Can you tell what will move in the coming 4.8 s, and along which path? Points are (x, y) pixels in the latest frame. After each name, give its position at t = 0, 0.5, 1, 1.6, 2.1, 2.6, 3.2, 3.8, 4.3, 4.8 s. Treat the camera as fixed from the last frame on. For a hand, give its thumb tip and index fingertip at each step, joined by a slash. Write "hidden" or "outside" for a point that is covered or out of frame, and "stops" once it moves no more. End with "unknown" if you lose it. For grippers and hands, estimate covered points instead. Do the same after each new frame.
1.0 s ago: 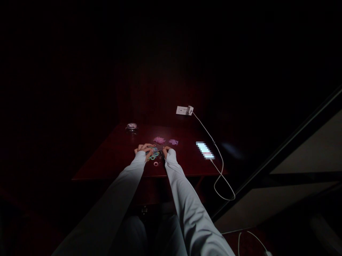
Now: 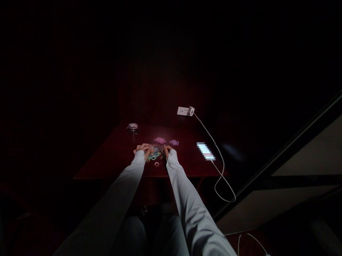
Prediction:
small purple hair elastic: (165, 147) (178, 142) (179, 139) (171, 142) hidden hidden hidden hidden hidden hidden
left hand: (150, 148)/(151, 152) (150, 149)/(151, 152) (148, 149)/(150, 153) (148, 149)/(150, 153) (145, 146)/(147, 149) (141, 144)/(145, 146) (149, 151)/(151, 150) (146, 147)/(147, 146) (139, 145)/(141, 148) (142, 146)/(144, 151)
right hand: (164, 143)/(162, 151) (179, 138)/(176, 143) (179, 137)/(177, 140) (169, 142)/(172, 138) (175, 140)/(175, 138) (164, 153)/(161, 149) (162, 149)/(159, 149) (161, 150)/(158, 150) (160, 152)/(156, 150) (160, 162)/(158, 158)

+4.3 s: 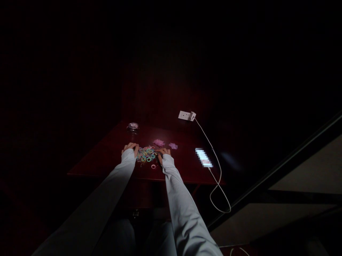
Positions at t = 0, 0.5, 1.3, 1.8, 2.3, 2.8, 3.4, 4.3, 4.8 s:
left hand: (137, 145)/(138, 149) (140, 146)/(141, 151) (144, 150)/(145, 152) stops
right hand: (158, 154)/(154, 152) (157, 164)/(155, 161) (157, 156)/(159, 159) (148, 148)/(151, 152) stops

